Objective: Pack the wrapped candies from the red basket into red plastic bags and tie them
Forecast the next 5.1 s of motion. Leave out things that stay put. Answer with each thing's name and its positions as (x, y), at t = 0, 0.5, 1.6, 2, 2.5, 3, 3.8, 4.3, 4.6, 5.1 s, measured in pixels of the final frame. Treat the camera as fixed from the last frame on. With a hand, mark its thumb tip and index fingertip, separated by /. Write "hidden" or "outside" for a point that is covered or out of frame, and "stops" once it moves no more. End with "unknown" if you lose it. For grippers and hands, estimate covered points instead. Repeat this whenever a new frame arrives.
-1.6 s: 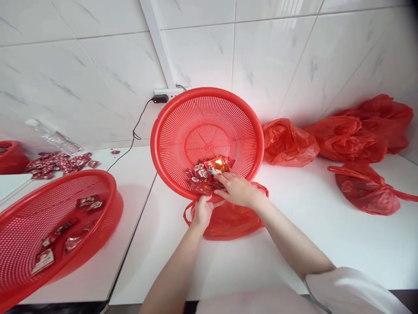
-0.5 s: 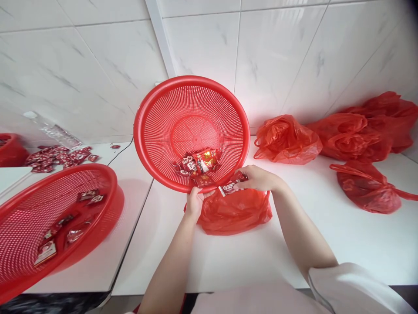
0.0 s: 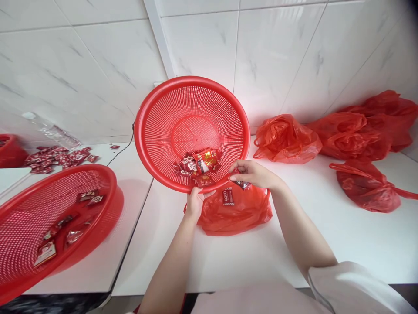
red perforated plastic basket: (192, 134) (207, 135) (200, 137) (200, 137) (209, 134) (214, 134) (215, 131) (217, 132) (217, 132) (196, 132)
small dark red candy packets: (238, 186) (245, 217) stops
white snack packet with red print: hidden hidden (231, 182) (235, 176) (225, 203) stops
red, white and gold snack packet: hidden hidden hidden hidden hidden hidden (226, 159) (234, 158) (236, 154) (240, 151)
red, white and gold snack packet: hidden hidden hidden hidden hidden hidden hidden hidden (216, 173) (207, 169)
left hand: (202, 186)/(204, 179) (211, 189)/(213, 182) (206, 186)/(210, 180) (206, 186)/(211, 180) (212, 189)/(215, 181) (213, 190)/(216, 183) (212, 191)/(214, 186) unknown
right hand: (231, 179)/(232, 177) (216, 196)/(207, 182) (234, 180)/(231, 168) (232, 175)/(234, 164) (228, 175)/(225, 172) (232, 190)/(222, 184) (230, 168)/(230, 156) (236, 161)/(240, 161) (240, 157)/(246, 161) (245, 147)/(245, 152)

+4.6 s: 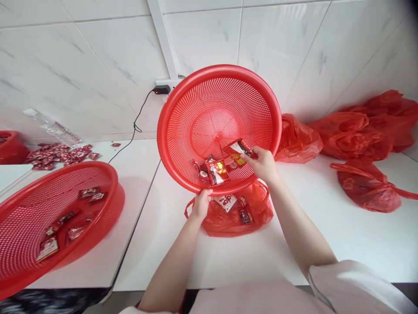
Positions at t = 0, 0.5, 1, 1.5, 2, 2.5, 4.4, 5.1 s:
red perforated plastic basket: (219, 130) (197, 130) (202, 131) (208, 132) (212, 130) (210, 130) (225, 130) (231, 136)
red, white and gold snack packet: (237, 153) (242, 149) (252, 141) (226, 209) stops
red candy packet with round logo: hidden (224, 159) (226, 161) (228, 164) (233, 168) hidden (243, 229) (243, 229)
red, white and gold snack packet: (217, 171) (208, 167) (211, 168) (214, 169) (212, 170) (214, 170) (254, 165) (242, 212)
small red and white wrapped candies: hidden hidden hidden hidden hidden hidden (224, 165) (221, 177)
left hand: (213, 189)/(217, 186) (206, 184)/(208, 178) (207, 185)/(212, 183) (211, 187)/(216, 181) (207, 186)/(215, 186) (210, 187)/(216, 183) (215, 189)/(219, 185) (218, 191)/(224, 185)
right hand: (242, 155)/(247, 159) (247, 145)/(246, 150) (246, 155)/(246, 148) (227, 172)/(225, 165) (235, 169)/(228, 169) (232, 169)/(233, 172) (250, 146)/(247, 158) (220, 186)/(216, 173)

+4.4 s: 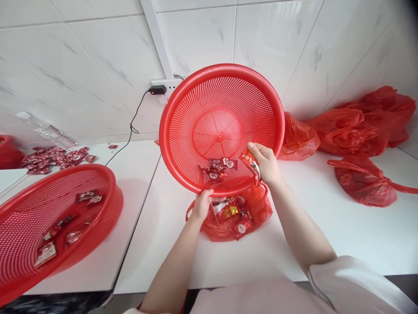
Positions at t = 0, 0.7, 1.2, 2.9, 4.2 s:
red perforated plastic basket: (221, 130) (228, 135) (209, 130) (224, 133) (202, 125)
red, white and gold snack packet: (251, 164) (241, 211) (241, 211) hidden hidden
small red and white wrapped candies: (222, 165) (219, 177) (228, 160) (244, 211) (244, 211)
left hand: (213, 189)/(217, 185) (216, 191)/(222, 185) (209, 187)/(214, 183) (222, 193)/(225, 189) (210, 188)/(214, 184)
right hand: (246, 146)/(245, 158) (219, 186)/(214, 173) (233, 164)/(230, 156) (221, 178)/(214, 174) (244, 171)/(252, 178)

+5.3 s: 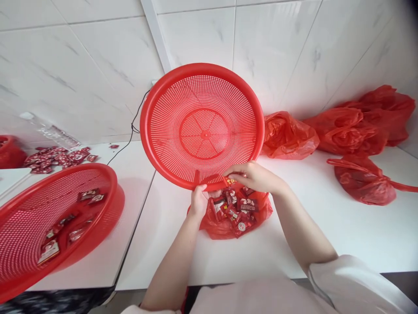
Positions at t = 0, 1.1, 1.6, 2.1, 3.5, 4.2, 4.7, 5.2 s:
red perforated plastic basket: (202, 127) (241, 86) (195, 106) (2, 265) (53, 228) stops
red perforated plastic basket: (53, 226) (24, 239) (114, 177) hidden (179, 147) stops
red plastic bag: (234, 213) (234, 213) (234, 213) (234, 213) (235, 216) (258, 212) (226, 188) (232, 197)
red candy packet with round logo: (242, 226) (242, 226) (242, 226) (242, 226) (242, 226) (242, 226) (229, 235) hidden
left hand: (207, 184)/(214, 183) (121, 194)/(120, 193) (167, 179)/(163, 175) unknown
right hand: (232, 176)/(222, 178) (275, 132)/(262, 136) (251, 154)/(242, 155) (143, 248)/(143, 243) (267, 197)/(258, 191) (283, 159)/(298, 123) (233, 250)/(220, 242) (218, 169)/(214, 160)

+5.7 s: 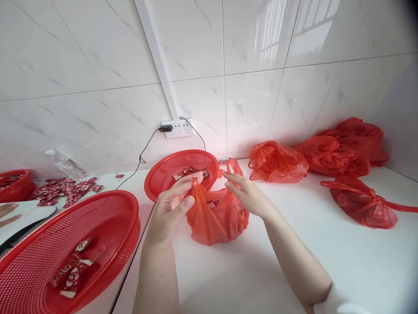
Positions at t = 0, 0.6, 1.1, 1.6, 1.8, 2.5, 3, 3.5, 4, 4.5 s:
red plastic bag: (218, 212) (232, 233) (221, 222) (219, 222) (221, 221) (234, 231) (218, 221) (237, 221) (242, 221) (310, 211)
left hand: (194, 196)/(200, 180) (237, 208)/(233, 208) (214, 185)/(223, 185) (208, 185)/(212, 200) (213, 196)/(217, 204) (214, 200)/(223, 214) (188, 196)/(194, 217) (196, 195)/(199, 207) (213, 206)/(213, 210) (207, 204)/(208, 201)
right hand: (226, 182)/(219, 175) (233, 209)/(215, 206) (239, 186)/(230, 183) (238, 220)/(232, 227) (236, 212)/(233, 214) (231, 183)/(224, 196) (244, 170)/(253, 194) (289, 157)/(293, 181) (234, 220)/(225, 199) (311, 187)/(302, 189)

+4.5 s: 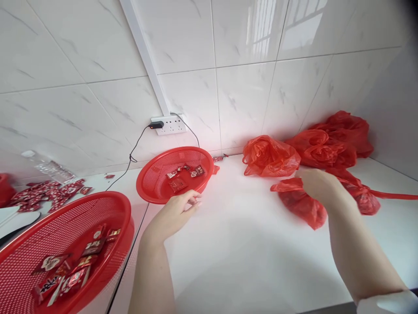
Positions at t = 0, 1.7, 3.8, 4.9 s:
red plastic bag: (302, 203) (322, 195) stops
bunch of crumpled red plastic bags: (271, 157) (247, 183) (258, 167) (258, 167)
red plastic bag: hidden (206, 218) (199, 186) (228, 192)
left hand: (201, 202)/(203, 199) (192, 179)/(196, 178) (170, 178)/(188, 173) (223, 229)/(236, 219)
right hand: (303, 180)/(294, 182) (247, 178)/(247, 180) (235, 226)/(222, 221) (234, 205)/(221, 182)

